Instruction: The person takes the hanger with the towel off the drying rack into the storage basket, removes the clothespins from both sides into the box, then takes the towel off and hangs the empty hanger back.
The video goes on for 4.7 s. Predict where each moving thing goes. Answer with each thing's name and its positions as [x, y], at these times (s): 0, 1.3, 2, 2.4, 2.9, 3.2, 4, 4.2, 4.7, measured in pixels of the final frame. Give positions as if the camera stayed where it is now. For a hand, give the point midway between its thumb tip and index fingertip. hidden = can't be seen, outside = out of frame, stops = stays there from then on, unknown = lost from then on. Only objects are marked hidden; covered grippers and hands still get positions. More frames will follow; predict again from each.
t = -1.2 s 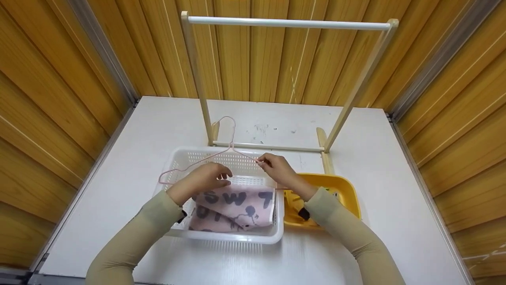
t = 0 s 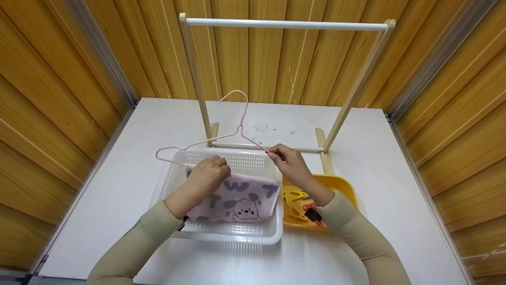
pink wire hanger: [234, 146] [263, 139] [287, 132] [300, 133] [305, 136] [311, 133] [316, 131] stops
pink patterned towel: [236, 199] [240, 179] [232, 163] [215, 155] [213, 155] [210, 156] [215, 171] [219, 177] [220, 194]
left hand: [232, 176] [224, 149] [212, 134] [197, 122] [191, 124] [186, 123] [206, 134] [214, 141] [228, 160]
right hand: [272, 157] [299, 148] [322, 144] [331, 146] [336, 149] [343, 147] [350, 145] stops

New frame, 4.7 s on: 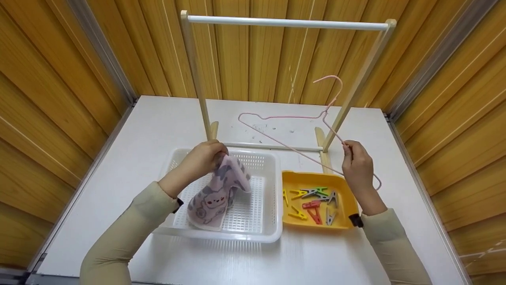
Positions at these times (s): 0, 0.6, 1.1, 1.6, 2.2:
pink wire hanger: [315, 133] [310, 136] [311, 132] [320, 112] [343, 79]
left hand: [228, 158] [237, 182] [237, 195] [248, 181] [230, 180]
right hand: [348, 147] [344, 150] [346, 149] [355, 136] [369, 107]

